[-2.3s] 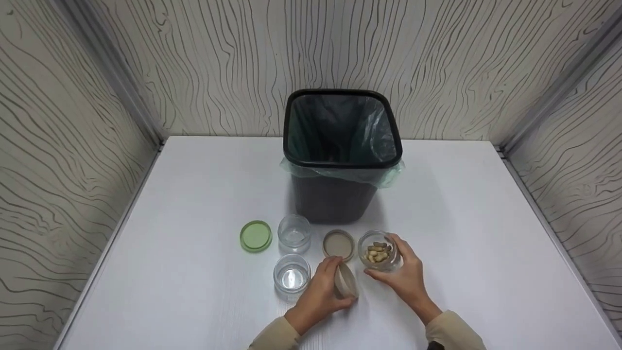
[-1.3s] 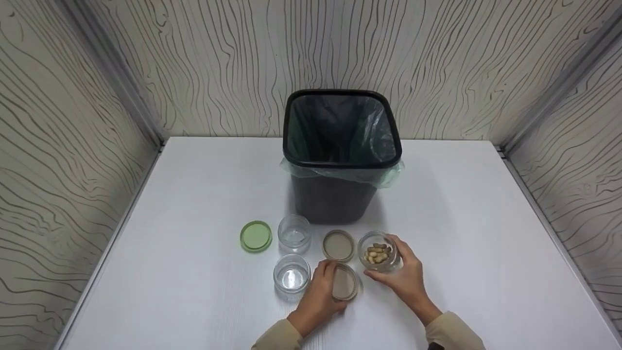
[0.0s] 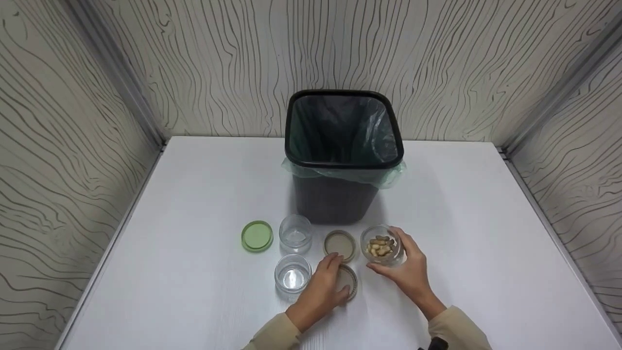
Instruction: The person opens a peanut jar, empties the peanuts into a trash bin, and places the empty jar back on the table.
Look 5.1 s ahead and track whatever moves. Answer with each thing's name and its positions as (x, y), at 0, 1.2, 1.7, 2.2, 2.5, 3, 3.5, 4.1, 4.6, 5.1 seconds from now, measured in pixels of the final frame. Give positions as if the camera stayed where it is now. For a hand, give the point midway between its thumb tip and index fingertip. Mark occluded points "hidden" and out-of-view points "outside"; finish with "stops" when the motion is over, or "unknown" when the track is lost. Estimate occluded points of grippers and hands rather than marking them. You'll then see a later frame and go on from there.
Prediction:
clear glass jar: (381, 245) (386, 231) (392, 223) (404, 216) (413, 211) (419, 204) (421, 198) (424, 193) (422, 184) (424, 172)
left hand: (351, 280) (327, 244) (315, 226) (304, 207) (302, 198) (295, 181) (292, 167) (295, 159) stops
right hand: (387, 254) (389, 239) (398, 232) (409, 226) (418, 220) (424, 214) (425, 209) (426, 204) (424, 196) (425, 182)

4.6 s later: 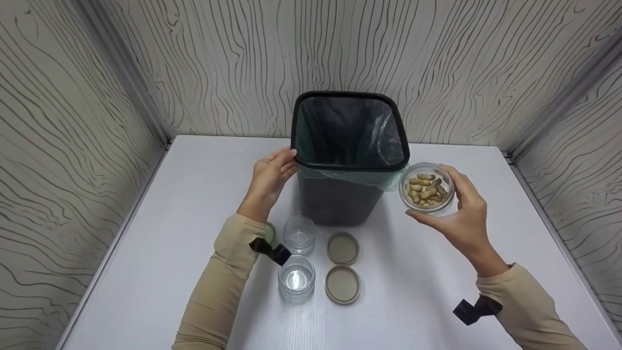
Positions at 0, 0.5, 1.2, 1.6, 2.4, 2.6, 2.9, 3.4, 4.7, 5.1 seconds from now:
clear glass jar: (428, 188) (429, 175) (429, 156) (424, 145) (413, 133) (409, 131) (404, 130) (396, 131) (388, 132) (388, 134)
right hand: (430, 200) (431, 186) (432, 163) (430, 152) (421, 140) (420, 137) (414, 136) (408, 133) (404, 125) (402, 125)

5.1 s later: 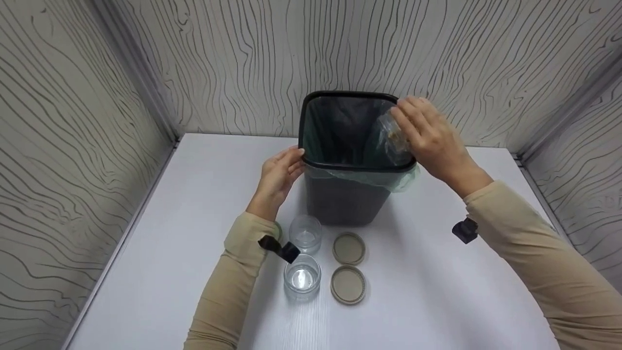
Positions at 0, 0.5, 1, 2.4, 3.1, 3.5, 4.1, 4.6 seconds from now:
right hand: (410, 125) (408, 123) (408, 125) (406, 127) (404, 130) (399, 130) (395, 137) (399, 139)

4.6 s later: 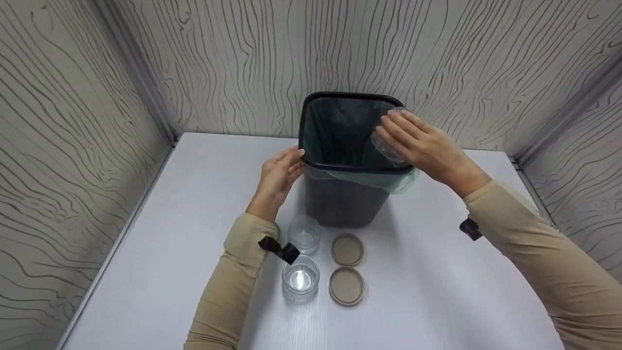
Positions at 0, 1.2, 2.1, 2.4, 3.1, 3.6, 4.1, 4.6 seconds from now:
clear glass jar: (393, 135) (400, 138) (411, 141) (414, 142) (426, 148) (432, 152) (444, 159) (452, 171)
right hand: (399, 141) (418, 132) (428, 146) (430, 147) (439, 155) (443, 160) (452, 164) (458, 177)

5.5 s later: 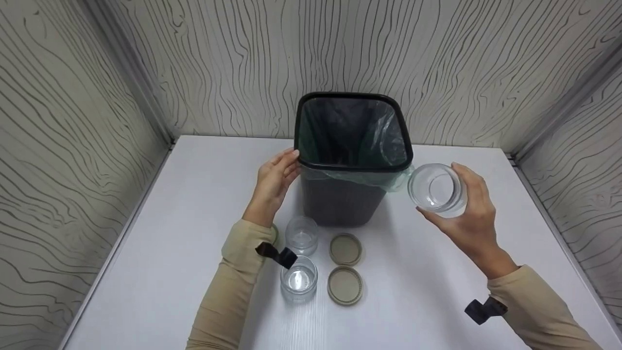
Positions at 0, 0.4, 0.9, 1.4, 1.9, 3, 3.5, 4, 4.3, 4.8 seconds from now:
clear glass jar: (437, 190) (439, 193) (432, 201) (428, 208) (424, 215) (414, 231) (412, 234) (410, 236) (407, 239) (404, 244)
left hand: (305, 160) (304, 161) (300, 171) (299, 186) (301, 198) (299, 218) (296, 221) (294, 223) stops
right hand: (444, 196) (444, 201) (438, 207) (433, 214) (430, 220) (418, 238) (418, 242) (416, 245) (412, 249) (408, 253)

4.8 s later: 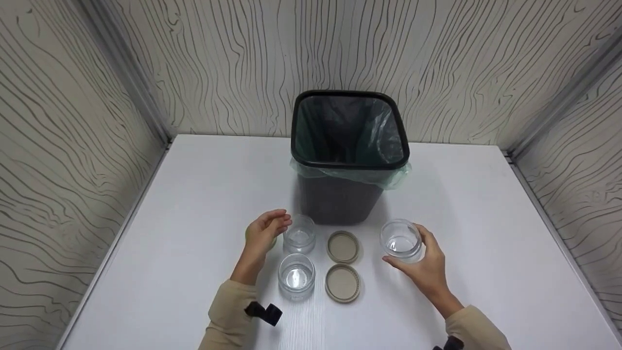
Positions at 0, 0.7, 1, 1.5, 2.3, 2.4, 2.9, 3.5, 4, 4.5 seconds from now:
clear glass jar: (401, 241) (400, 245) (394, 250) (391, 255) (389, 258) stops
right hand: (406, 250) (403, 253) (400, 259) (398, 263) (395, 265) (395, 266) (396, 268) (398, 267) (400, 263) (406, 253)

